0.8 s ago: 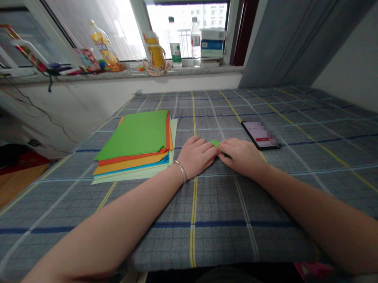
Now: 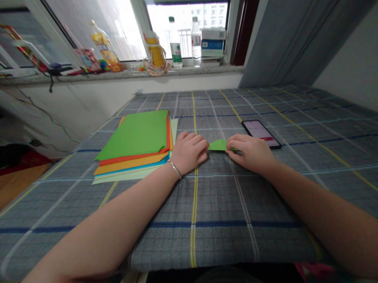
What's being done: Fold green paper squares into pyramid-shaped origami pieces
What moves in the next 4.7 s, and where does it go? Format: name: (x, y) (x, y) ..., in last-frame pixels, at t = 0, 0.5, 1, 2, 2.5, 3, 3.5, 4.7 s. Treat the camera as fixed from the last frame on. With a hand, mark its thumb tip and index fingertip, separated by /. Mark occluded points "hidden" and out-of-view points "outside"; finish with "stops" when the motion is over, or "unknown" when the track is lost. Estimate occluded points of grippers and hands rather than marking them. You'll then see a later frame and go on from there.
folded green origami paper: (217, 145) (218, 143) (216, 143) (225, 140) (227, 151) (224, 152) (222, 149) (225, 145)
left hand: (204, 149)/(204, 150) (196, 144)/(196, 144) (197, 137)/(198, 146) (198, 151)/(205, 146) (211, 161)/(211, 156) (210, 159)/(213, 153) (207, 159)/(211, 148) (209, 166)/(211, 165)
right hand: (228, 150)/(229, 152) (236, 146)/(235, 148) (234, 148)/(234, 149) (248, 134)/(244, 135) (245, 146)/(237, 145) (228, 159)/(229, 148) (227, 162)/(226, 149) (221, 164)/(221, 161)

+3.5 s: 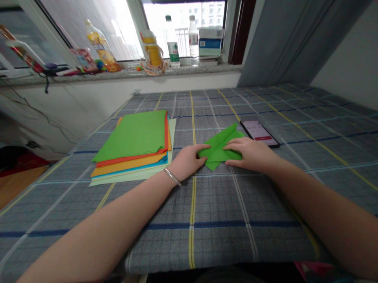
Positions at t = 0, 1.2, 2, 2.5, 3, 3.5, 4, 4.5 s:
folded green origami paper: (220, 149) (222, 144) (225, 142) (225, 141) (225, 141) (224, 142) stops
left hand: (205, 159)/(209, 148) (207, 166)/(209, 165) (208, 165)/(209, 164) (210, 169)/(210, 168) stops
right hand: (225, 162)/(224, 149) (219, 164)/(219, 161) (217, 159)/(219, 160) (219, 159)/(218, 158) (220, 161)/(216, 167) (223, 163)/(220, 166) (228, 162)/(225, 166) (231, 160)/(225, 163)

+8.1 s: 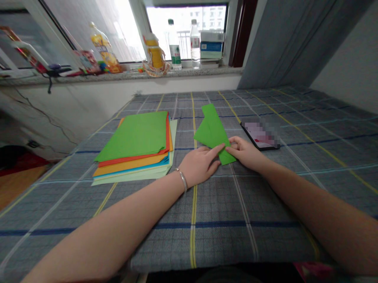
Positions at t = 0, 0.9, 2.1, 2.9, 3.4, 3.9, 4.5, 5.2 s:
folded green origami paper: (214, 134) (210, 152) (208, 149) stops
left hand: (218, 163)/(223, 146) (216, 165)/(223, 156) (213, 164)/(221, 164) (214, 166)/(220, 162) (214, 167)/(223, 165) (219, 174)/(223, 165) (216, 170)/(224, 166) (214, 167)/(220, 168)
right hand: (224, 149)/(225, 146) (225, 160)/(219, 151) (232, 164)/(231, 164) (225, 161)/(231, 161) (225, 161)/(231, 160) (229, 158)/(229, 157) (230, 162)/(228, 155) (239, 160)/(232, 156)

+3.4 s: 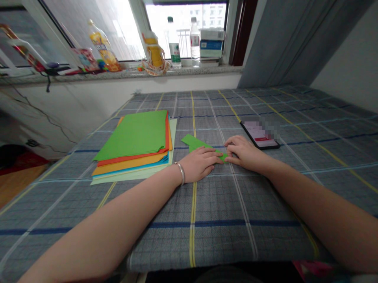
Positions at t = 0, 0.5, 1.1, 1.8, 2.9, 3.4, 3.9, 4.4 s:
folded green origami paper: (207, 147) (207, 148) (206, 147) (207, 147) (206, 146) (207, 148) (212, 153) (206, 153)
left hand: (214, 166)/(222, 164) (219, 174)/(222, 164) (215, 169)/(223, 165) (214, 166)/(219, 167) (217, 168)/(223, 166) (214, 163)/(214, 167) (213, 159)/(216, 152) (204, 151)/(196, 137)
right hand: (225, 160)/(231, 159) (228, 157)/(228, 156) (230, 161)/(227, 154) (239, 159)/(232, 155) (225, 162)/(228, 154) (237, 158)/(229, 154) (220, 160)/(226, 156) (224, 157)/(228, 158)

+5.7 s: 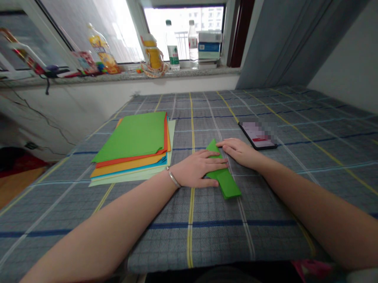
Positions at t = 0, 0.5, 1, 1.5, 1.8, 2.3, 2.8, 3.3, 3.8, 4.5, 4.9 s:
folded green origami paper: (220, 171) (211, 155) (210, 155) stops
left hand: (219, 187)/(231, 167) (215, 164)/(213, 149) (215, 163)/(212, 149) (214, 163)/(211, 148) (214, 162)/(211, 147) (212, 163)/(216, 158) (214, 163)/(218, 159) (212, 162)/(217, 160) (213, 162)/(217, 159) (213, 162)/(219, 159) (212, 162)/(222, 157)
right hand: (222, 147)/(215, 147) (224, 146)/(214, 147) (222, 168)/(212, 151) (221, 165)/(214, 155) (222, 162)/(215, 156) (225, 156)/(218, 154) (234, 156)/(222, 157) (223, 161)/(221, 161) (220, 158)/(220, 159) (225, 155)/(221, 147) (225, 155)/(224, 155)

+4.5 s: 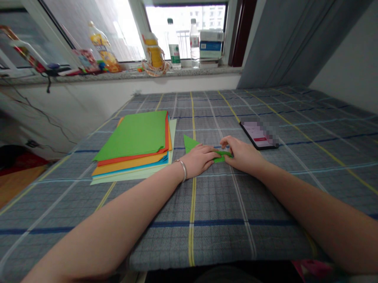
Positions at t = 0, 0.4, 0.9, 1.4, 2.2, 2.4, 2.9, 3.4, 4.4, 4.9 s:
folded green origami paper: (209, 153) (209, 153) (209, 154) (209, 153) (209, 153) (209, 153) (210, 155) (210, 155) (209, 138) (212, 151)
left hand: (214, 161)/(220, 159) (214, 161)/(223, 156) (214, 162)/(220, 159) (214, 162)/(214, 166) (214, 164)/(220, 165) (214, 165)/(218, 165) (212, 164)/(215, 167) (210, 164)/(219, 157) (208, 152)/(222, 139) (206, 154)/(218, 147)
right hand: (226, 155)/(222, 146) (227, 154)/(225, 154) (228, 158)/(225, 156) (231, 160)/(225, 159) (225, 159)/(223, 152) (228, 159)/(224, 153) (233, 157)/(228, 154) (219, 156)/(226, 157) (226, 146)/(231, 147) (224, 163)/(216, 166)

